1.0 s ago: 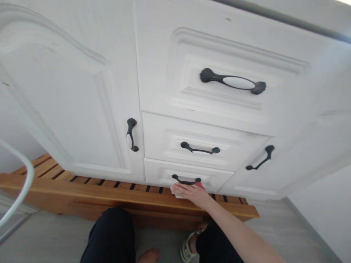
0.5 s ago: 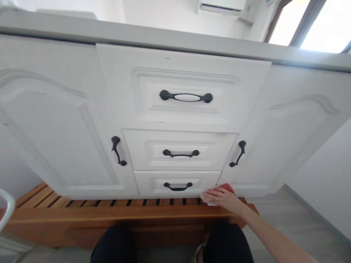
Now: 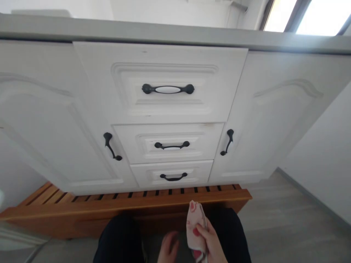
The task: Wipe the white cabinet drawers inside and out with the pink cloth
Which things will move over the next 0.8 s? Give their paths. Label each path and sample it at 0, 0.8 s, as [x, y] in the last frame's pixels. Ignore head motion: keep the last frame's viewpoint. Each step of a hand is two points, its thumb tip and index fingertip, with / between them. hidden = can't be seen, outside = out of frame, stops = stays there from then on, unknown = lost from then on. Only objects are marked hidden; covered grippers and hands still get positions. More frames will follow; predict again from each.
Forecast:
pink cloth: [196, 228] [183, 249]
left hand: [180, 237]/[178, 233] [168, 236]/[175, 235]
right hand: [197, 226]/[195, 214] [199, 241]/[186, 230]

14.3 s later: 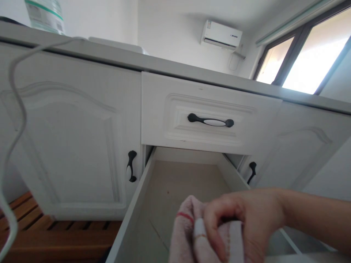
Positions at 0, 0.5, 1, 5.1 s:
pink cloth: [200, 234] [244, 220] [270, 212] [191, 170]
white drawer with black handle: [181, 201] [197, 209] [210, 216] [193, 170]

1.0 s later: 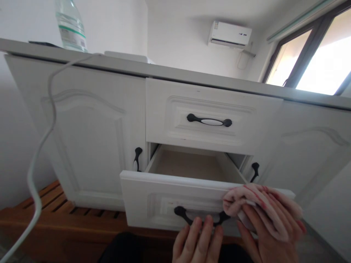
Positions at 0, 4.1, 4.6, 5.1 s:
pink cloth: [262, 208] [191, 167] [218, 164] [219, 186]
white drawer with black handle: [202, 207] [192, 167] stops
right hand: [239, 216]/[240, 200] [192, 178]/[190, 163] [222, 169]/[214, 163] [222, 195]/[214, 186]

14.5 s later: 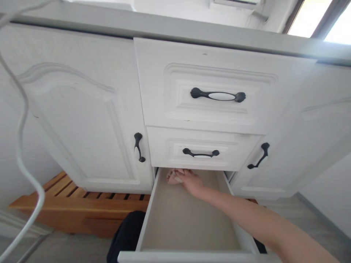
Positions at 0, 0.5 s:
pink cloth: [175, 176] [171, 192]
right hand: [182, 186]/[174, 178] [178, 205]/[167, 195]

